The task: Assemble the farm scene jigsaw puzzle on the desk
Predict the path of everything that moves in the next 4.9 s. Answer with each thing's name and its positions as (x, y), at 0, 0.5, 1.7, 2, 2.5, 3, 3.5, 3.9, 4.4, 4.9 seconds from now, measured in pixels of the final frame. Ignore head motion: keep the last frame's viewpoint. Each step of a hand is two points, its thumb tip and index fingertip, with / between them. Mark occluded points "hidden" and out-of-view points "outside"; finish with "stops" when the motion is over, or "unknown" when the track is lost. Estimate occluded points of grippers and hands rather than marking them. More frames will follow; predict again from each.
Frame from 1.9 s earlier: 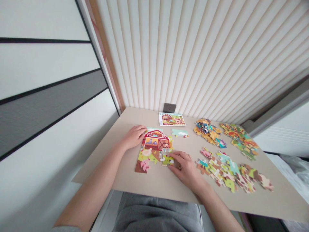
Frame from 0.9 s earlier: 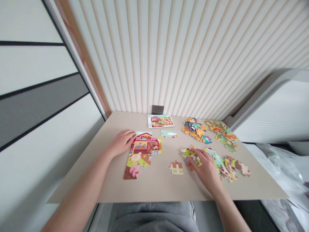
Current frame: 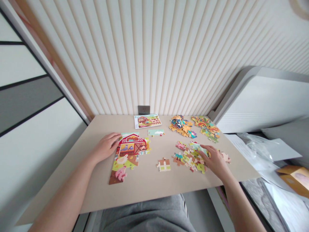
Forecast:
light blue and green puzzle piece: (195, 146) (196, 144) (162, 142) (157, 143) (146, 134) (144, 133) stops
right hand: (199, 152)/(199, 146) (195, 147)/(196, 139) (166, 144)/(166, 138) (159, 143)/(162, 144) (147, 133)/(147, 132) (146, 133)/(147, 133) (144, 135)/(142, 131) (141, 139)/(137, 136) (142, 138)/(139, 135) (144, 138)/(139, 137)

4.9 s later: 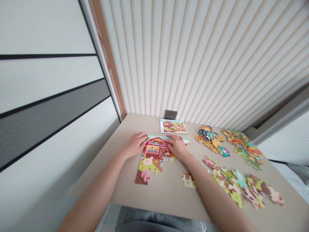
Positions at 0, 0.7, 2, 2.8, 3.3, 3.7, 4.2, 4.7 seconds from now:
left hand: (146, 142)/(150, 138) (145, 141)/(150, 138) (146, 141)/(150, 138) (161, 147)/(168, 144) (162, 146)/(168, 143) (149, 138)/(154, 135) (151, 145)/(157, 139) (151, 145)/(157, 139)
right hand: (169, 143)/(163, 141) (167, 143)/(161, 139) (181, 143)/(178, 137) (182, 144)/(179, 141) (183, 144)/(180, 143) (183, 142)/(180, 138) (192, 194)/(182, 187) (201, 199)/(193, 190)

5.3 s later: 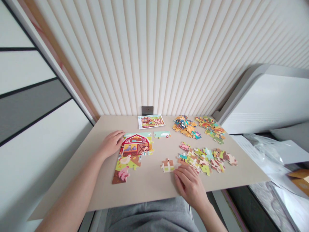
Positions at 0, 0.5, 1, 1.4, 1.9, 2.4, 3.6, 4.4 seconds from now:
light blue cloud puzzle piece: (208, 153) (208, 153) (208, 153) (209, 154) (209, 150) (168, 137) (153, 135) (154, 134)
left hand: (123, 138)/(126, 134) (123, 138)/(126, 134) (123, 138)/(126, 134) (123, 138)/(127, 134) (124, 138)/(127, 134) (124, 138)/(127, 134) (126, 140)/(130, 135) (149, 142)/(153, 138)
right hand: (178, 178)/(173, 174) (183, 176)/(178, 172) (210, 158)/(210, 156) (207, 157)/(208, 153) (210, 154)/(211, 143) (174, 143)/(169, 130) (157, 139)/(153, 132) (161, 138)/(158, 130)

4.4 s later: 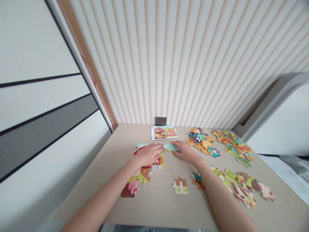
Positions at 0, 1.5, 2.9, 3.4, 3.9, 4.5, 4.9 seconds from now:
left hand: (161, 154)/(166, 150) (138, 153)/(143, 146) (135, 155)/(137, 146) (133, 152)/(137, 146) stops
right hand: (174, 152)/(170, 143) (173, 150)/(169, 145) (171, 149)/(169, 146) (202, 148)/(197, 145) (211, 159)/(208, 158) (211, 159)/(208, 158) (201, 163)/(201, 160)

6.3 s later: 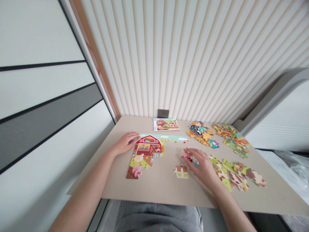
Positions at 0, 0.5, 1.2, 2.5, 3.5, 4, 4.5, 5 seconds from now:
pink pig puzzle piece: (188, 157) (142, 174) (144, 174) stops
teal and brown farmer puzzle piece: (196, 167) (196, 167) (196, 167) (196, 167) (198, 166) (198, 164) (157, 162) (159, 165)
left hand: (136, 141)/(140, 135) (134, 149)/(138, 143) (135, 188)/(144, 179) (129, 181)/(133, 170) (129, 181)/(133, 170) (130, 181)/(133, 170) (130, 180)/(133, 168) (127, 161)/(133, 154)
right hand: (186, 160)/(184, 151) (145, 181)/(142, 168) (148, 181)/(146, 172) (186, 196)/(181, 183) (197, 170)/(196, 159) (199, 170)/(199, 159) (158, 167)/(156, 158) (160, 173)/(158, 161)

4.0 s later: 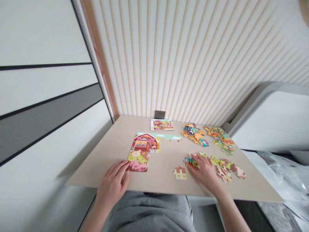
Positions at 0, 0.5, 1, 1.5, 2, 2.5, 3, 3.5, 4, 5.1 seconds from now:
teal and brown farmer puzzle piece: (190, 160) (154, 157) (155, 160) (153, 156) stops
left hand: (128, 174)/(131, 163) (128, 173)/(131, 161) (126, 156)/(131, 150) (128, 158)/(133, 153) (149, 166)/(154, 159) (137, 161)/(142, 154) (130, 160)/(134, 153) stops
right hand: (190, 165)/(191, 156) (154, 162)/(153, 154) (156, 167)/(155, 156) (154, 163)/(153, 153) (156, 164)/(153, 163) (177, 169)/(173, 166) (186, 179)/(183, 175) (187, 178)/(185, 175) (188, 179)/(186, 176) (200, 173)/(199, 167)

